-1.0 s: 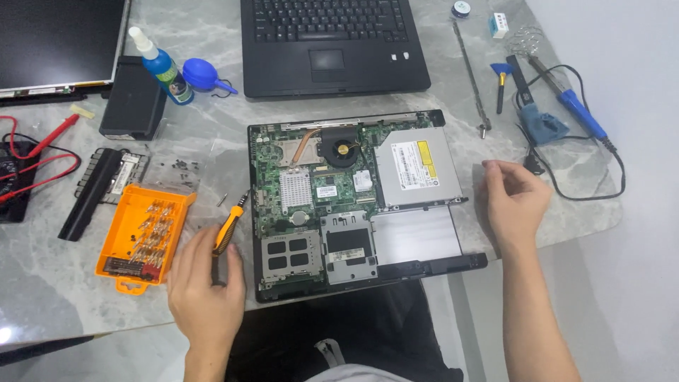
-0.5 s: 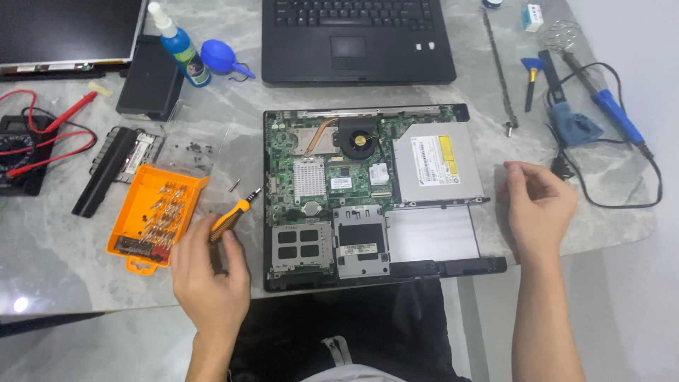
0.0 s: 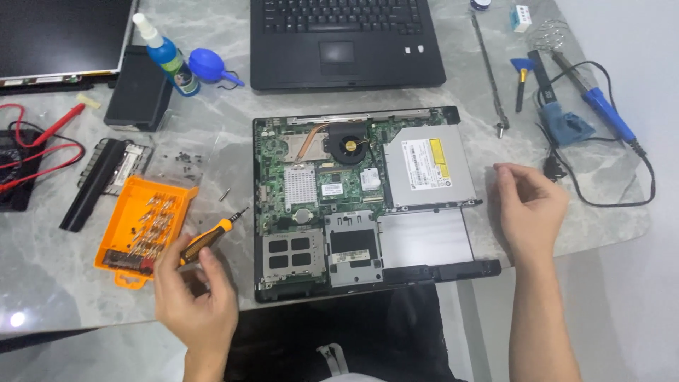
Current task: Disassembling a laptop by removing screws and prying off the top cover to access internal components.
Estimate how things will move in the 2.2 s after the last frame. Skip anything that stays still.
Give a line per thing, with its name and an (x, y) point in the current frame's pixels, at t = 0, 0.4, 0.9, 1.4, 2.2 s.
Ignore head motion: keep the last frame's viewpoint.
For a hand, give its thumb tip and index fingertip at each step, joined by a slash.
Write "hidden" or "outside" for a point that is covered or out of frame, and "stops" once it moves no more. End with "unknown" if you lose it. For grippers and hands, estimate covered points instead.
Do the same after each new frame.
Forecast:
orange and black screwdriver: (209, 237) (227, 234) stops
left hand: (202, 249)/(185, 238) (228, 243)/(212, 239) stops

